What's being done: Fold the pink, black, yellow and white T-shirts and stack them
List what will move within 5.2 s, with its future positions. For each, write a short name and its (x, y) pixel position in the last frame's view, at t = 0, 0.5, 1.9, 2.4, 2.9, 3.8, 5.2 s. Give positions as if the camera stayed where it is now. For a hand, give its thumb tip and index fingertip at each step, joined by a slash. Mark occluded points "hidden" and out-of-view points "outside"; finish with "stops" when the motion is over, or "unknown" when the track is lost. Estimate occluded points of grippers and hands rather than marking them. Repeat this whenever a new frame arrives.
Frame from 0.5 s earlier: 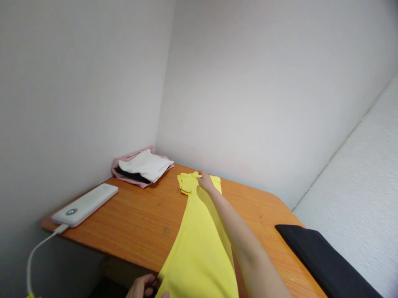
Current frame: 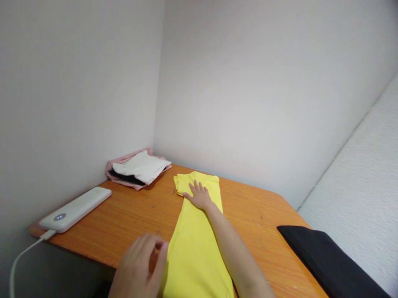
yellow T-shirt: (196, 236) (195, 225) (197, 220) (197, 219) (195, 224) (208, 256) outside
right hand: (186, 193)/(191, 184) (192, 191)/(199, 181) (191, 191)/(196, 182) (207, 184)/(205, 182) (201, 184)/(202, 179) outside/(214, 286) (263, 265)/(247, 268)

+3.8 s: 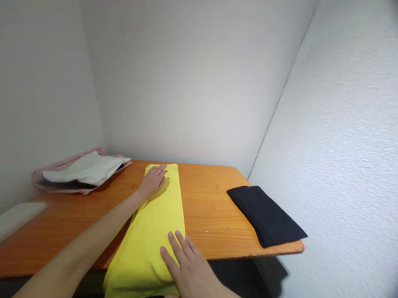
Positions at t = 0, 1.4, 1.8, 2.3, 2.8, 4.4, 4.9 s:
yellow T-shirt: (154, 228) (152, 250) (160, 231) (202, 245) (280, 199) (268, 212) (268, 212)
white T-shirt: (88, 168) (88, 168) (88, 168) (88, 168) (88, 168) (107, 156) (156, 208)
right hand: outside/(161, 248) (191, 218)/(187, 225) (181, 227)/(191, 231) (220, 229)/(226, 226) (291, 201)/(292, 195) unknown

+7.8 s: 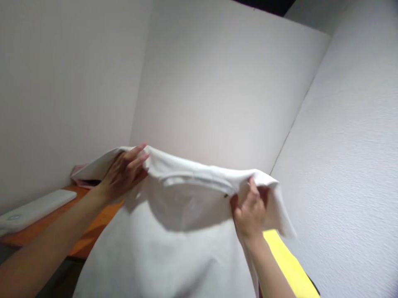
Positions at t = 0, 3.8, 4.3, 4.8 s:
white T-shirt: (180, 236) (157, 246) (151, 236) (153, 235)
right hand: (235, 198)/(253, 181) (161, 168)/(164, 168) (164, 190)/(164, 187) (156, 195)/(167, 188)

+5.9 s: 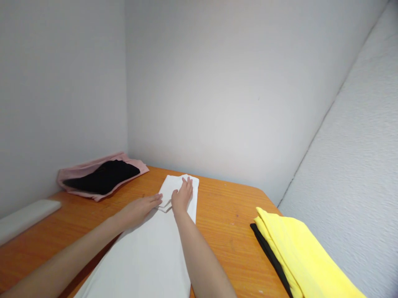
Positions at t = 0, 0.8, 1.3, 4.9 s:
white T-shirt: (152, 248) (136, 282) hidden hidden
left hand: (150, 208)/(164, 203) (137, 212)/(145, 199) unknown
right hand: (179, 192)/(184, 179) (178, 198)/(179, 188) outside (311, 260)/(287, 228)

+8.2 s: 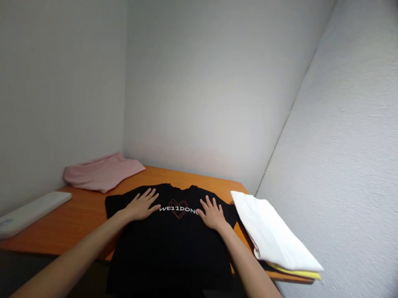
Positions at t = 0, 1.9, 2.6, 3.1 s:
black T-shirt with heart logo: (172, 236) (165, 232) (157, 233) (161, 241)
left hand: (161, 205)/(159, 195) (192, 233)/(189, 229) (119, 263)/(119, 263) (107, 217)/(105, 225)
right hand: (197, 210)/(201, 201) (208, 174)/(210, 178) (160, 190)/(164, 189) (158, 188)/(155, 184)

